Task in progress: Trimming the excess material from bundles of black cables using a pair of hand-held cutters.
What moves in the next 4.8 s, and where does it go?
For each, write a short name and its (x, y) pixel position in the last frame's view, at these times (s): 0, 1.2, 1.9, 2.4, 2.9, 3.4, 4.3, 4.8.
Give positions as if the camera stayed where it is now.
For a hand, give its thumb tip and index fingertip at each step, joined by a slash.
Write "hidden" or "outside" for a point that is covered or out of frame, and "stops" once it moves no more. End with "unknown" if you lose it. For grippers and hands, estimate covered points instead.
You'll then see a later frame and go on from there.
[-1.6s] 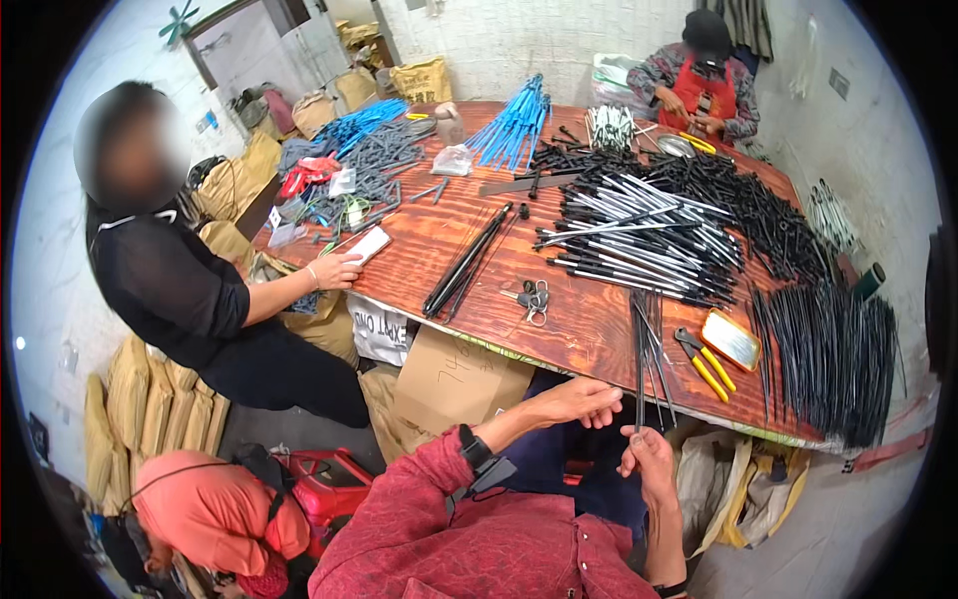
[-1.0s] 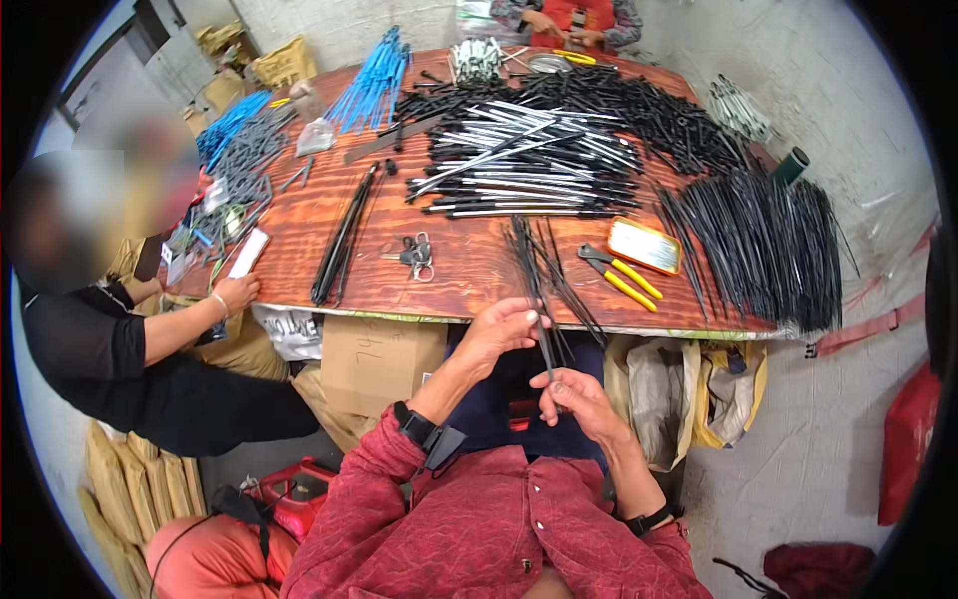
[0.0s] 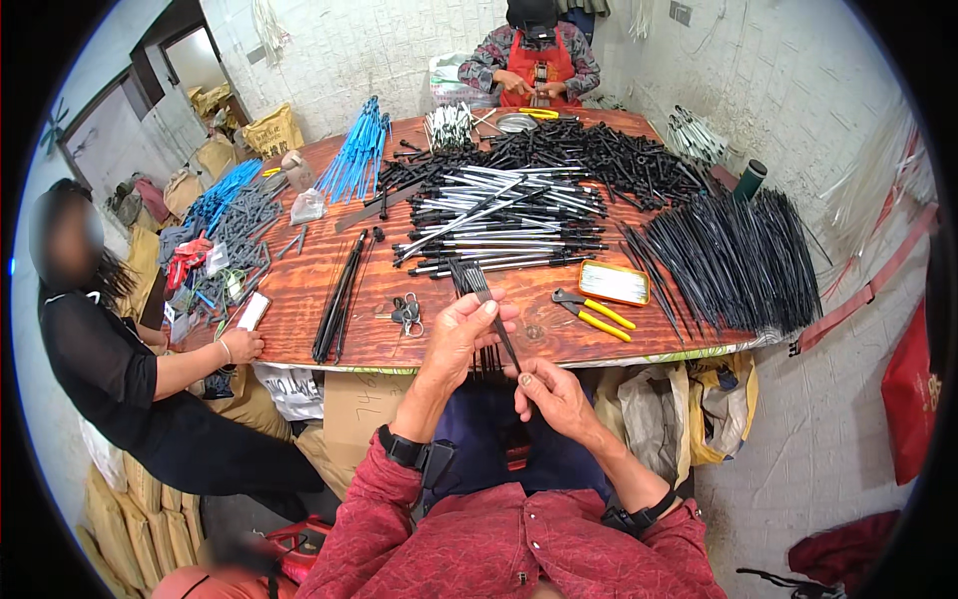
bundle of thin black rods: (486, 311) (497, 320) (501, 320) (494, 329) (501, 344) (496, 343) (498, 324) (503, 323)
single thin black rod: hidden hidden hidden hidden hidden (661, 268) (551, 317) (546, 329)
left hand: (490, 302)/(499, 292) (500, 316)/(508, 307) (505, 315)/(510, 309) (500, 322)/(506, 317) (501, 327)/(506, 321) (496, 328)/(500, 322) (498, 306)/(506, 300) (513, 329)/(520, 320)
right hand: (522, 375)/(511, 374) (528, 351)/(532, 355) (531, 350)/(534, 358) (529, 355)/(530, 358) (680, 320)/(682, 319) (694, 304)/(693, 309) (608, 353)/(610, 356) (594, 353)/(596, 345)

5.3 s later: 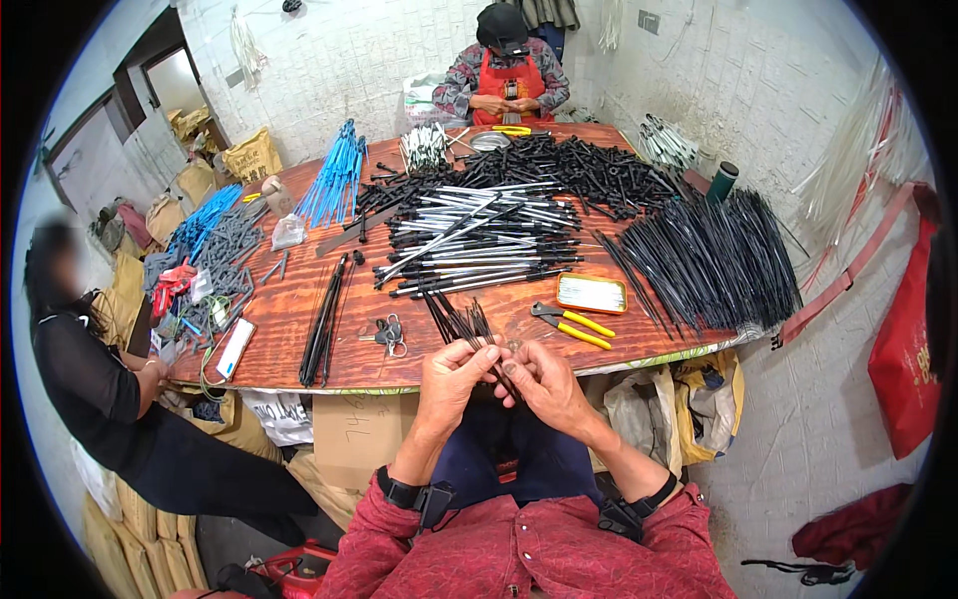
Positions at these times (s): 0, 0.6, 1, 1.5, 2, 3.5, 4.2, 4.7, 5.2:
bundle of thin black rods: (484, 347) (487, 343) (477, 346) (464, 366) (465, 366) (478, 368) (472, 355) stops
left hand: (489, 350)/(495, 342) (497, 351)/(505, 341) (494, 350)/(502, 340) (498, 336)/(515, 326) (473, 397)/(467, 373) (490, 348)/(496, 358) (483, 320)/(490, 331) (488, 336)/(493, 332) (497, 347)/(503, 327)
right hand: (508, 363)/(507, 369) (514, 363)/(503, 371) (510, 369)/(504, 384) (493, 378)/(489, 400) (505, 354)/(494, 381) (488, 422)/(484, 428) (479, 422)/(476, 420) (514, 361)/(507, 351) (481, 342)/(476, 332)

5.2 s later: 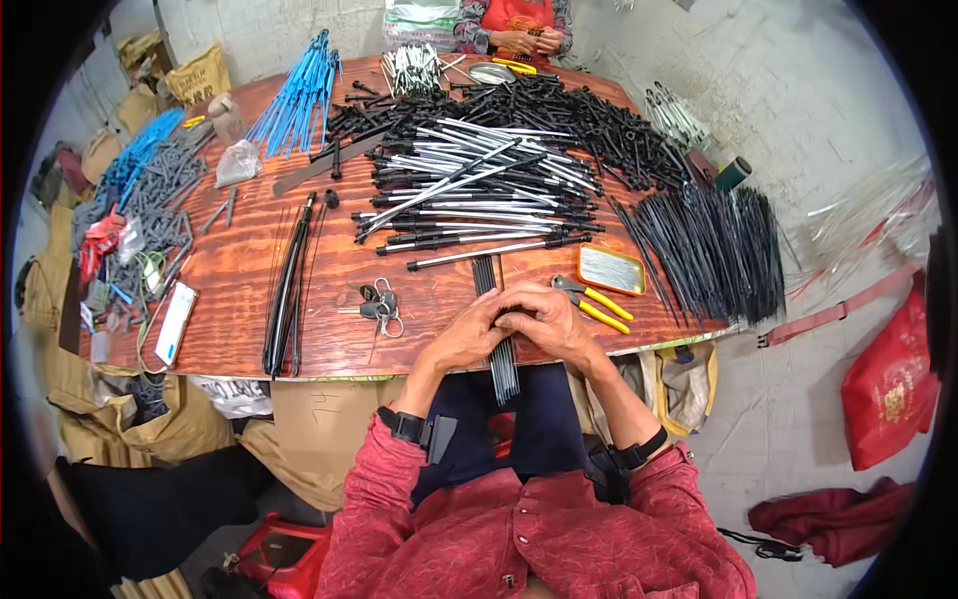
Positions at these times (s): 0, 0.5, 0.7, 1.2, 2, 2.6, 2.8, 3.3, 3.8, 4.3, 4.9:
left hand: (517, 325)/(522, 300) (519, 329)/(524, 309) (515, 332)/(522, 305) (505, 326)/(499, 263) (488, 303)/(490, 295) (483, 298)/(482, 290) (483, 300)/(480, 288) (481, 295)/(479, 284) (469, 285)/(472, 282) (470, 286)/(470, 282) (486, 307)/(485, 289)
right hand: (507, 323)/(501, 309) (510, 318)/(508, 308) (504, 317)/(501, 306) (487, 312)/(488, 299) (488, 314)/(486, 306) (487, 308)/(484, 300) (484, 315)/(482, 306) (482, 315)/(480, 311) stops

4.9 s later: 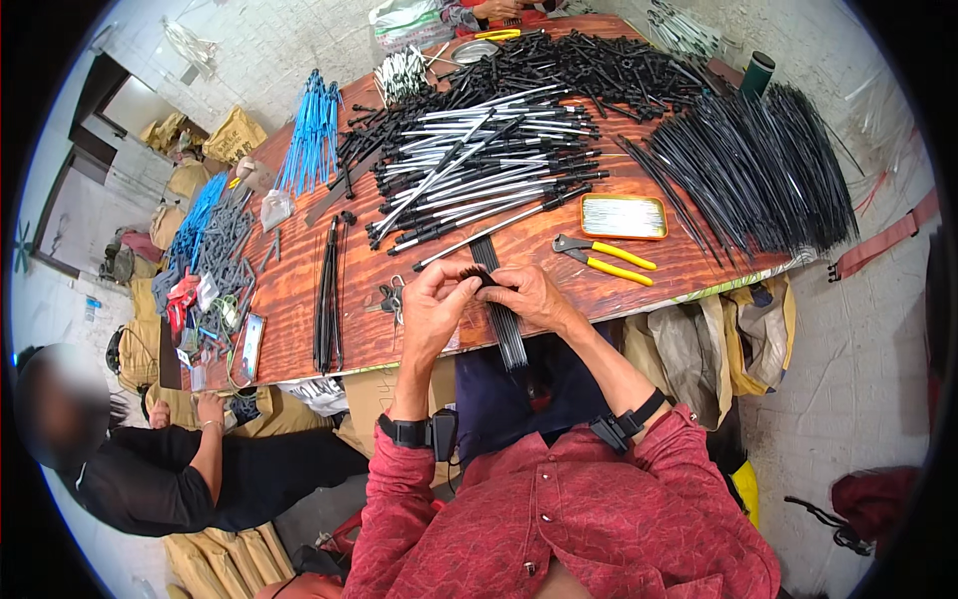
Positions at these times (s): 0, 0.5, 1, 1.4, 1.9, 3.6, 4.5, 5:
left hand: (477, 284)/(475, 267) (480, 276)/(485, 259) (487, 280)/(490, 262) (497, 276)/(503, 266) (509, 275)/(511, 260) (520, 263)/(520, 250) (518, 265)/(518, 251) (509, 270)/(512, 257)
right hand: (484, 295)/(496, 290) (491, 295)/(491, 286) (493, 290)/(493, 285) (501, 289)/(503, 284) (519, 284)/(534, 287) (632, 198)/(633, 193) (544, 256)/(538, 253) (531, 258)/(524, 255)

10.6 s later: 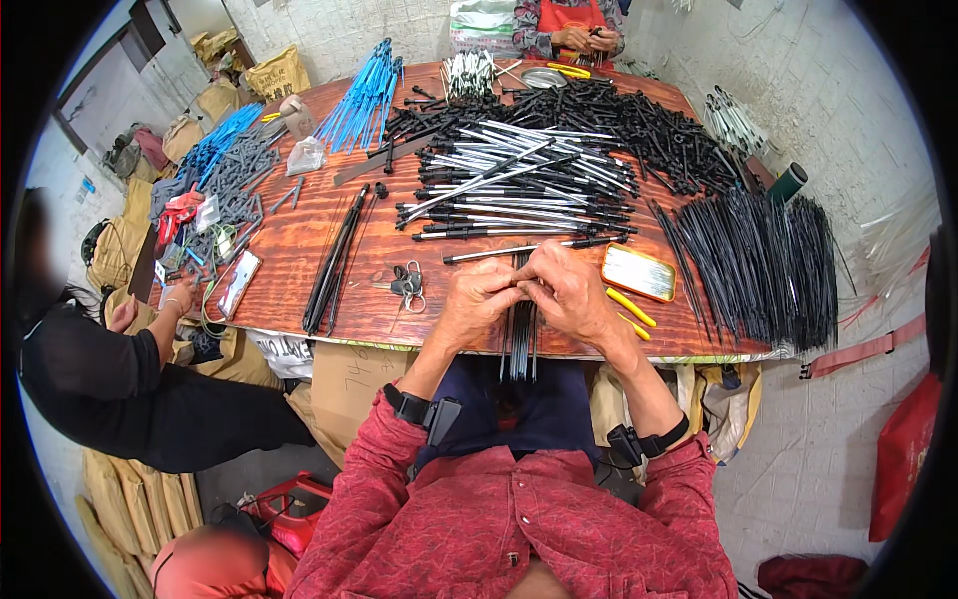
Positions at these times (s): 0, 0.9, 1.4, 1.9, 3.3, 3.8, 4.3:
left hand: (517, 292)/(521, 279) (519, 295)/(522, 282) (523, 293)/(525, 280) (530, 296)/(537, 290) (548, 308)/(554, 289) (545, 300)/(553, 298) (533, 292)/(545, 291)
right hand: (531, 283)/(529, 276) (524, 281)/(519, 272) (529, 283)/(523, 273) (520, 282)/(520, 274) (557, 269)/(560, 271) (576, 276)/(575, 278) (536, 359)/(510, 339)

